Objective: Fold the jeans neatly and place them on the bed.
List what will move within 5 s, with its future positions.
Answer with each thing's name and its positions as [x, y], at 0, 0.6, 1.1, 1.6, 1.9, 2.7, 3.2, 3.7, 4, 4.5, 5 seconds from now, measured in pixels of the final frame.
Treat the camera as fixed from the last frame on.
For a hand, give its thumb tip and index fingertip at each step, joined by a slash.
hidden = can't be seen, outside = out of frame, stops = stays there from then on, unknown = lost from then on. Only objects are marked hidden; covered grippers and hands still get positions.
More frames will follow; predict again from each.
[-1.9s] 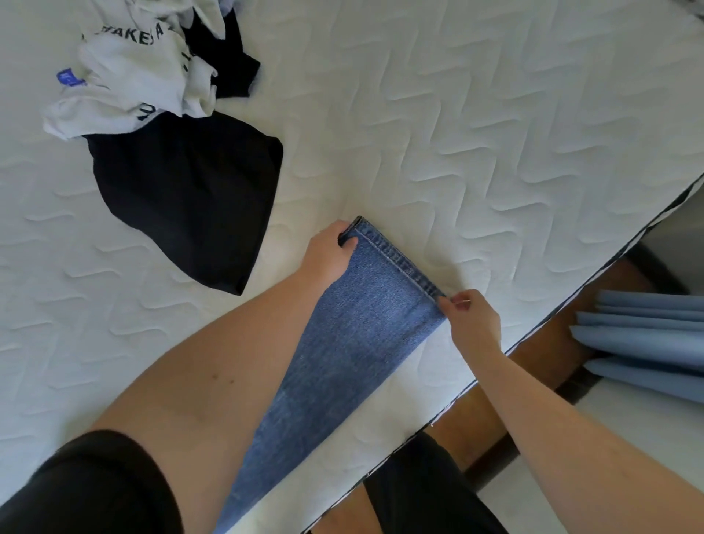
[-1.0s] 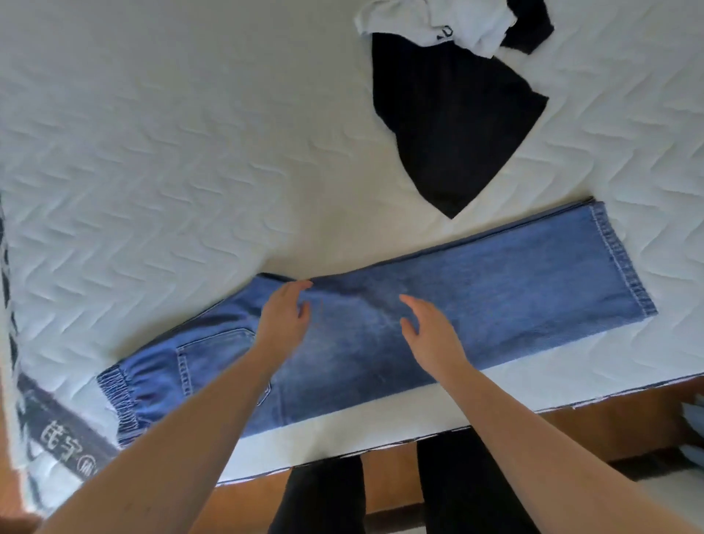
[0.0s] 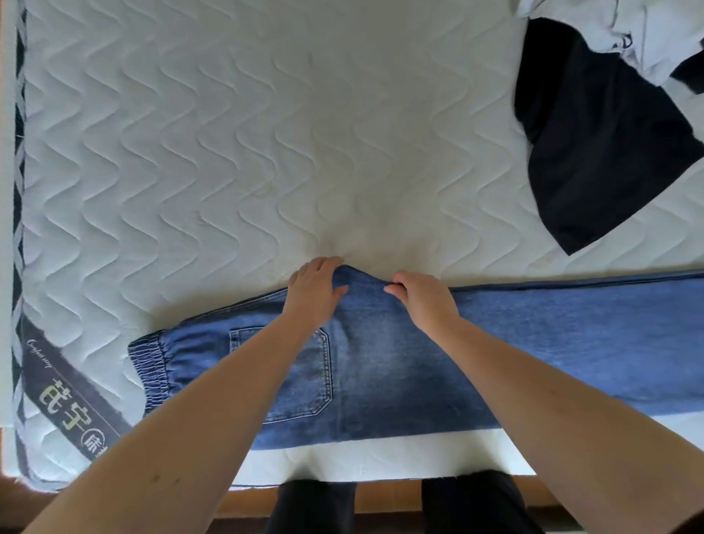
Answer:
blue jeans: [396, 352] [387, 363] [400, 356] [415, 346] [384, 357] [405, 328] [405, 328] [544, 340] [558, 357] [470, 378] [392, 375]
left hand: [343, 284]/[338, 256] [340, 291]/[336, 272] [340, 372]/[347, 334] [333, 331]/[314, 294] [328, 339]/[312, 305] [397, 351]/[401, 320] [520, 352]/[534, 312] [532, 367]/[560, 324] [533, 367]/[560, 324] [448, 349]/[456, 309] [381, 368]/[374, 330]
right hand: [389, 284]/[399, 294] [392, 325]/[391, 308] [426, 325]/[422, 342] [339, 326]/[338, 298] [366, 337]/[383, 301] [493, 353]/[511, 316] [653, 354]/[687, 330] [694, 341]/outside outside [562, 366]/[578, 321] [429, 356]/[440, 315]

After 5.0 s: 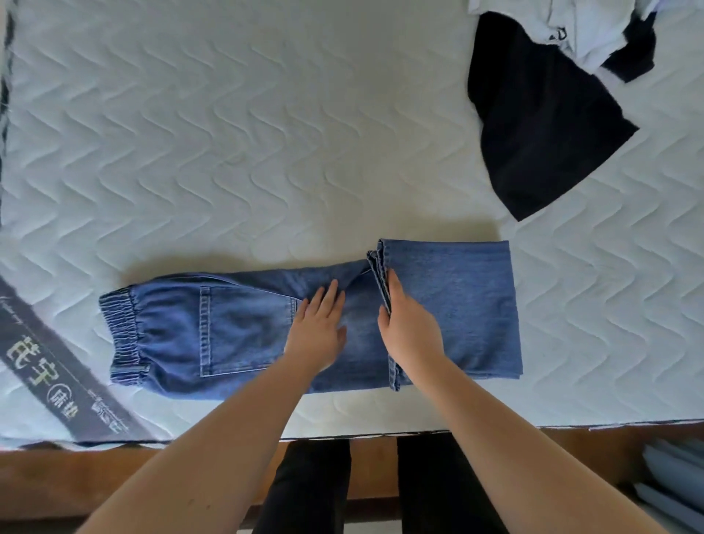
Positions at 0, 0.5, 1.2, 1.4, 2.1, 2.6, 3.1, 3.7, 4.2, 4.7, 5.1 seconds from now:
blue jeans: [352, 325] [331, 326] [327, 323] [323, 324] [315, 326] [311, 329] [305, 329] [303, 332] [391, 321] [405, 320] [399, 321]
left hand: [344, 322]/[339, 288] [335, 303]/[334, 291] [328, 303]/[320, 307] [323, 306]/[311, 303] [292, 316]/[289, 318] [156, 327]/[134, 312] [155, 329]/[138, 330] [191, 358]/[176, 310] [434, 323]/[428, 271] [402, 280]/[397, 243] [411, 275]/[401, 269]
right hand: [384, 303]/[395, 265] [367, 325]/[370, 300] [372, 315]/[366, 288] [361, 316]/[352, 283] [349, 295]/[332, 265] [318, 311]/[311, 284] [313, 308]/[310, 281] [325, 297]/[318, 286] [453, 290]/[430, 291] [439, 300]/[471, 281] [466, 303]/[464, 299]

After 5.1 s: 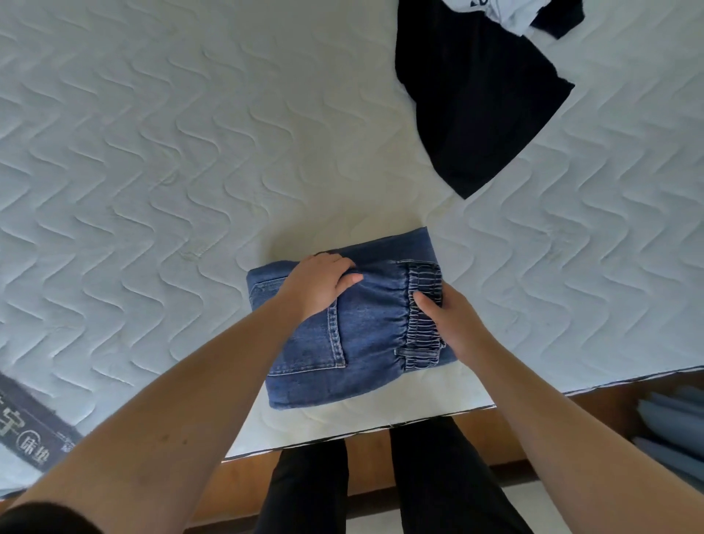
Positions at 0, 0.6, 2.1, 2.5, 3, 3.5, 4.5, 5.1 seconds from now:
blue jeans: [352, 319] [359, 312] [347, 325] [348, 323] [361, 318] [364, 317] [362, 309] [362, 309]
left hand: [357, 271]/[351, 265] [359, 296]/[360, 274] [286, 333]/[273, 307] [301, 260]/[307, 222] [332, 250]/[347, 219] [370, 228]/[377, 201] [384, 269]/[406, 246] [321, 330]/[331, 301]
right hand: [413, 292]/[414, 287] [392, 290]/[392, 259] [403, 312]/[431, 292] [408, 365]/[423, 361] [385, 386]/[399, 389] [397, 374]/[439, 395] [387, 334]/[440, 335] [323, 353]/[353, 331]

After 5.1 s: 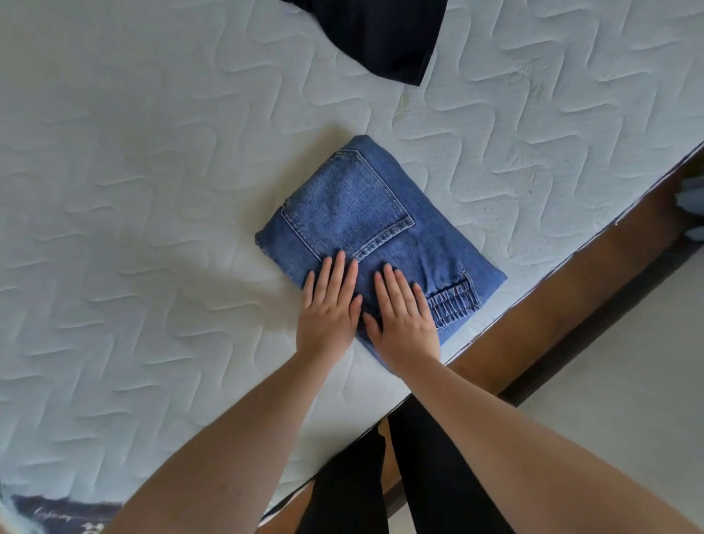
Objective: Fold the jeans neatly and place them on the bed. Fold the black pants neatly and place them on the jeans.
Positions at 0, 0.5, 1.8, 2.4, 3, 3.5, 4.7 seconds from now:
left hand: [354, 294]/[347, 263] [360, 386]/[366, 352] unknown
right hand: [369, 314]/[384, 278] [437, 380]/[444, 336] outside outside unknown

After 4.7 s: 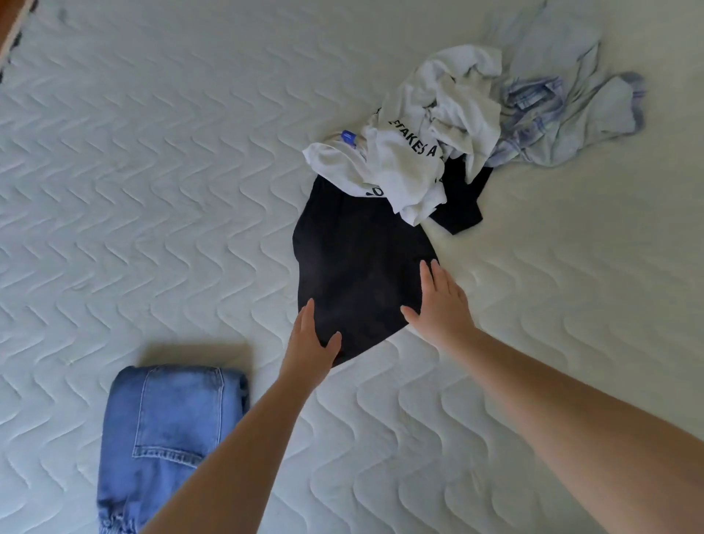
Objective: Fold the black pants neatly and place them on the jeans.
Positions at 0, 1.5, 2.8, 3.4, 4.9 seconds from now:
black drawstring pants: [361, 270] [469, 245] hidden hidden outside
left hand: [338, 331]/[310, 298] [415, 282]/[439, 230] unknown
right hand: [403, 304]/[426, 261] [568, 236]/[555, 210] unknown

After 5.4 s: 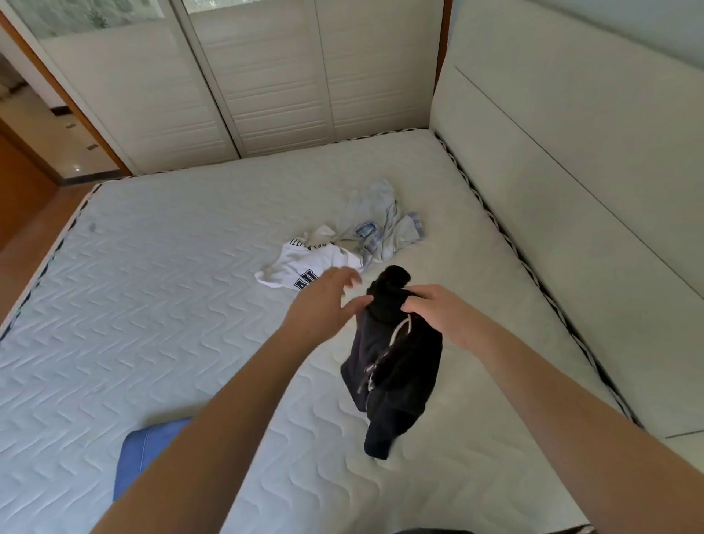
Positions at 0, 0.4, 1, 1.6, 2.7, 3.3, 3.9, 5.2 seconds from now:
black drawstring pants: [394, 358] [405, 327] [389, 338] [396, 350] [387, 337] [396, 369] [403, 360] [411, 301]
left hand: [369, 296]/[360, 283] [380, 296]/[371, 290] [356, 294]/[364, 286] [348, 319]/[334, 331] [386, 359]/[375, 330] [375, 366]/[382, 345] [408, 367]/[389, 310] [389, 251]/[392, 239]
right hand: [401, 305]/[387, 308] [427, 287]/[419, 288] [459, 287]/[451, 282] [427, 291]/[457, 306] [415, 312]/[388, 321] [397, 330]/[400, 318] [413, 307]/[405, 308] [449, 323]/[420, 345]

